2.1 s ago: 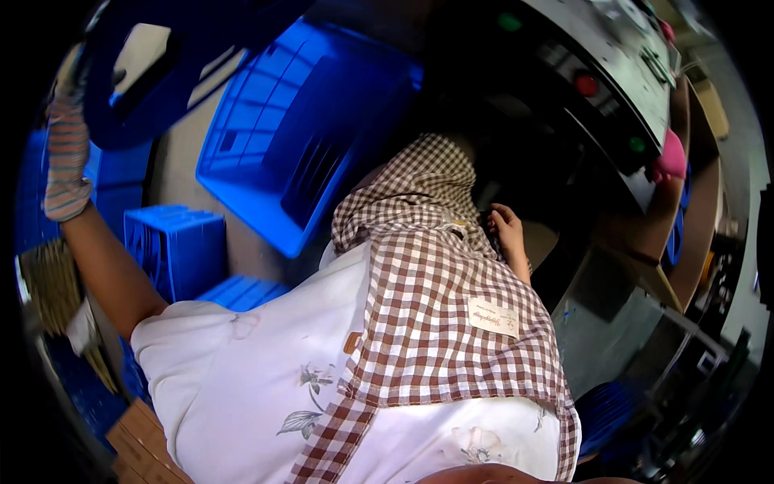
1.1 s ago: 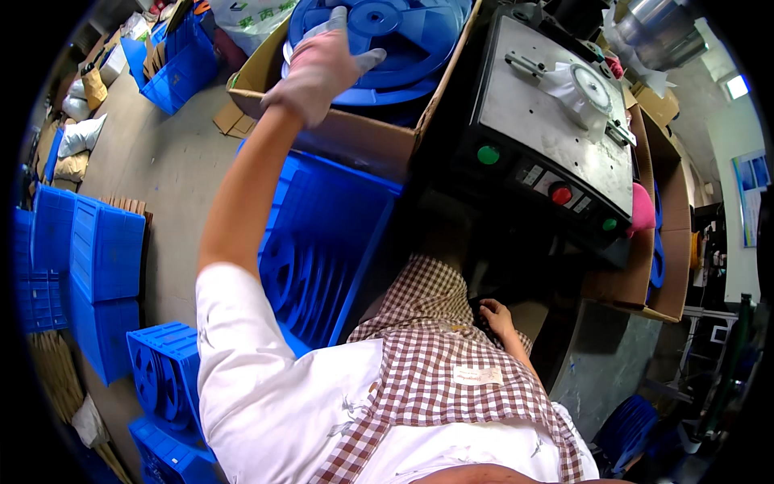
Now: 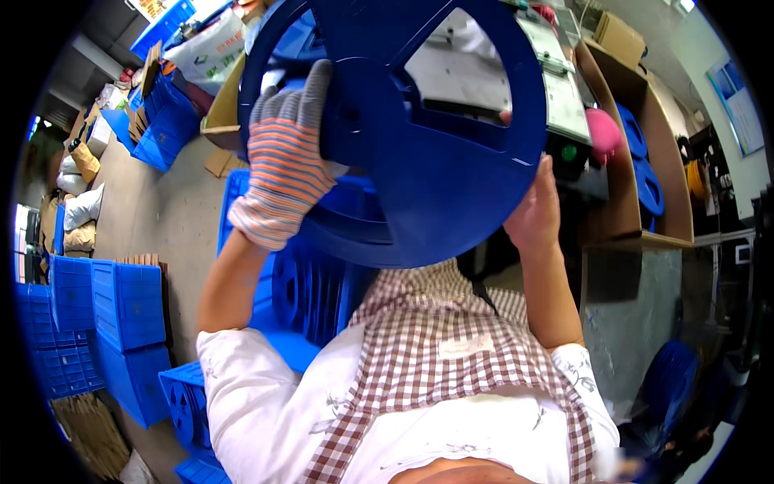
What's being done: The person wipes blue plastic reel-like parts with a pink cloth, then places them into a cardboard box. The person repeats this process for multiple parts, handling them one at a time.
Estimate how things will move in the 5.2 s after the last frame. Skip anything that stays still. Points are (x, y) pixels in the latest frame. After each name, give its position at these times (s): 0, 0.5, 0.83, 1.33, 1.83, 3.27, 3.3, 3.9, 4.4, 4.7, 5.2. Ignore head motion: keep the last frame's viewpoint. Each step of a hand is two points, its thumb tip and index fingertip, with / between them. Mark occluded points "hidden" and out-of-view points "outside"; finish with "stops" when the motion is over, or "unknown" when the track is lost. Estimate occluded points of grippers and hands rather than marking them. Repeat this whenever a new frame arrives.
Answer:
blue plastic reel: (387, 121) (486, 185) (453, 162) (484, 183) (405, 160) (411, 142) (411, 139) (464, 17) (489, 20) outside outside
left hand: (332, 143)/(319, 53) (426, 210)/(428, 147) (477, 201)/(464, 170) (414, 164)/(409, 130) (442, 192)/(436, 156) (454, 189)/(434, 135) (452, 190)/(435, 135) (400, 5)/outside (408, 21)/(412, 12) (383, 59)/(362, 33) (389, 120)/(367, 85)
right hand: (535, 138)/(501, 105) (583, 208)/(556, 163) (491, 257)/(494, 198) (653, 166)/(636, 151) (470, 192)/(483, 147) (460, 157)/(465, 117) (460, 158)/(467, 116) (490, 14)/outside (500, 15)/outside (561, 49)/(568, 25) (568, 142)/(596, 115)

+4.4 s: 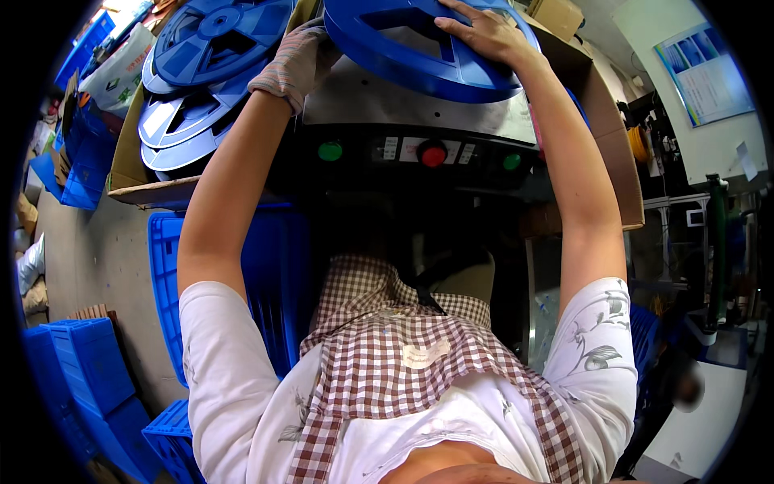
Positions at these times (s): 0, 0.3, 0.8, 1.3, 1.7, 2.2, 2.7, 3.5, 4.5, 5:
blue plastic reel: (426, 36) (418, 32) (418, 32) (418, 32) (389, 30) (388, 23) (152, 237) (211, 309) (220, 332) (209, 325)
left hand: (331, 28)/(336, 16) (303, 81)/(280, 49) (311, 140)/(285, 105) (321, 63)/(333, 60) (329, 49)/(341, 48) (326, 63)/(330, 44) (86, 289)/(88, 271) (215, 319)/(212, 313) (246, 342)/(241, 331) (248, 331)/(229, 324)
right hand: (436, 20)/outside (502, 61)/(513, 33) (499, 146)/(530, 119) (448, 219)/(456, 196) (400, 280)/(399, 266) (406, 269)/(404, 259) (406, 266)/(403, 257) (416, 258)/(413, 250) (441, 274)/(439, 267) (425, 275)/(423, 269)

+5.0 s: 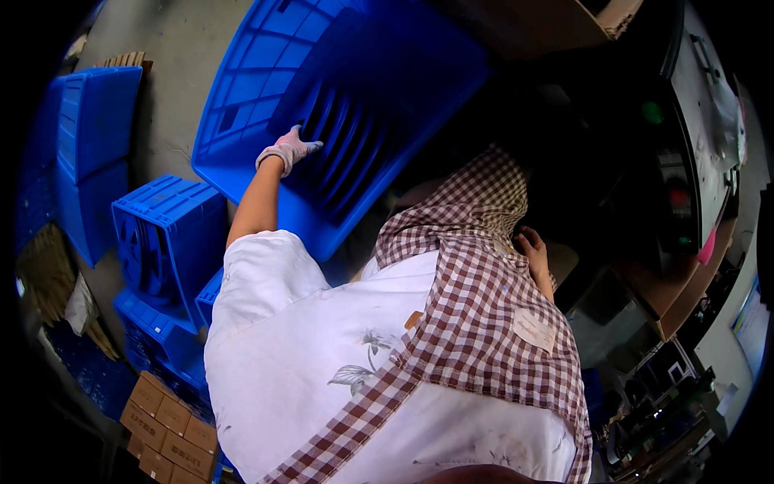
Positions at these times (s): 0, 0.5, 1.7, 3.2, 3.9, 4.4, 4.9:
blue plastic reel: hidden hidden (543, 47) (540, 46) (570, 47) (590, 68) (602, 77)
right hand: (518, 234)/(518, 226) (507, 214)/(508, 207) (712, 265)/(711, 185) (678, 194)/(698, 164) (694, 203)/(694, 144) (697, 190)/(709, 136) (687, 178)/(703, 129)

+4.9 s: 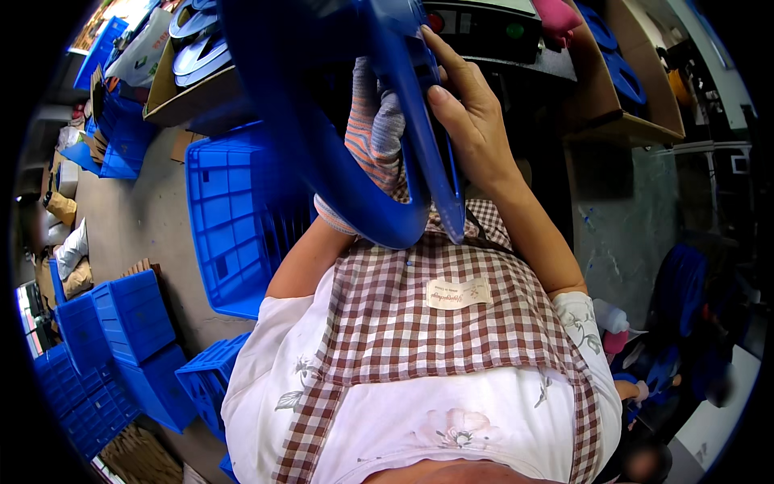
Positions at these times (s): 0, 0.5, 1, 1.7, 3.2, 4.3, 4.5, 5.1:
blue plastic reel: (363, 91) (427, 14) outside outside outside (170, 240) (227, 247) (159, 179)
left hand: (376, 98)/(378, 75) (350, 20)/(363, 1) outside outside outside (132, 271)/(132, 256) (208, 251)/(209, 246) (226, 20)/outside
right hand: (427, 93)/(425, 36) (473, 27)/outside outside outside (453, 189)/(450, 182) (459, 183)/(455, 178) (459, 186)/(456, 182) (458, 207)/(457, 203)

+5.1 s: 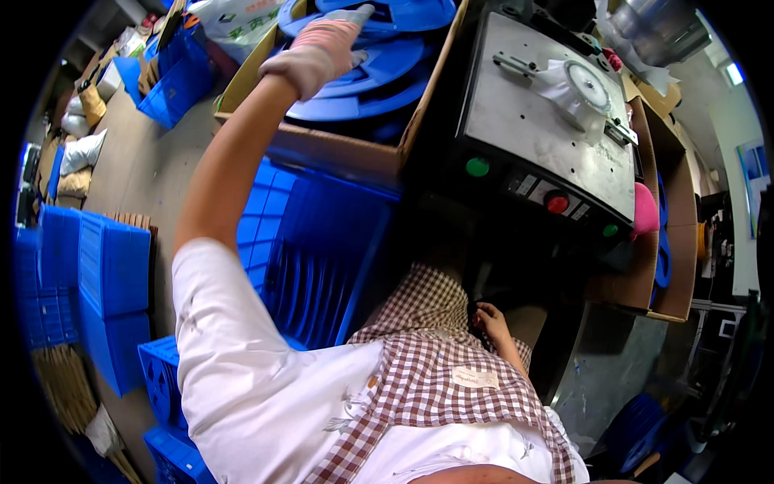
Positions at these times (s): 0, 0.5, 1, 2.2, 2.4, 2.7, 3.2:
blue plastic reel: (381, 12) (349, 17) (470, 177) (586, 302) (505, 275) (462, 293) (480, 273)
left hand: (346, 45)/(359, 8) (333, 44)/(336, 34) (443, 280)/(459, 260) (554, 315)/(564, 256) (549, 328)/(553, 279) (471, 341)/(471, 266) (518, 326)/(512, 256)
right hand: (475, 303)/(474, 297) (484, 312)/(482, 301) (547, 231)/(552, 195) (580, 261)/(563, 253) (590, 251)/(575, 240) (568, 249)/(552, 231) (591, 220)/(598, 189)

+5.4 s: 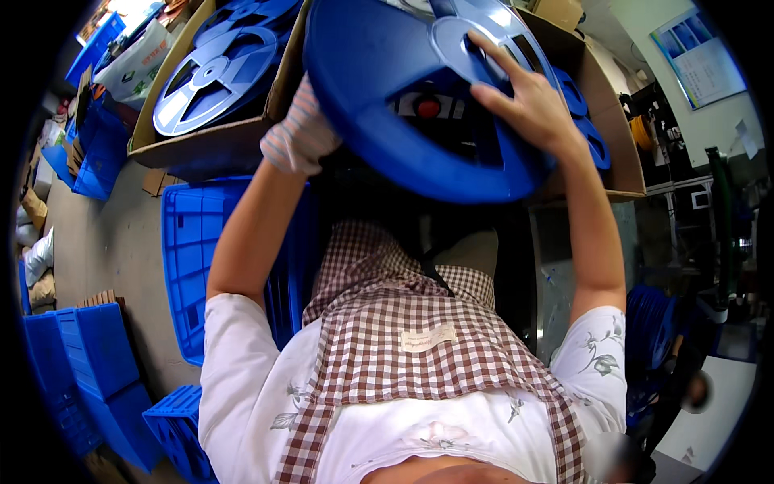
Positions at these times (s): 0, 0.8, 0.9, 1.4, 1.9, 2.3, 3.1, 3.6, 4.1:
blue plastic reel: (441, 73) (430, 19) (430, 19) (430, 19) (436, 15) (440, 18) (300, 191) (213, 309) (197, 321)
left hand: (353, 97)/(360, 72) (326, 59)/(311, 32) (325, 91)/(295, 58) (343, 108)/(309, 67) (400, 42)/(418, 14) (412, 30)/(428, 18) (130, 139)/(128, 120) (189, 313)/(191, 307) (195, 115)/(168, 96)
right hand: (474, 95)/(477, 36) (490, 19)/outside (527, 68)/(547, 44) (514, 136)/(535, 117) (426, 258)/(425, 248) (425, 264)/(423, 256) (433, 259)/(429, 252) (438, 255)/(436, 251) (441, 270)/(439, 267)

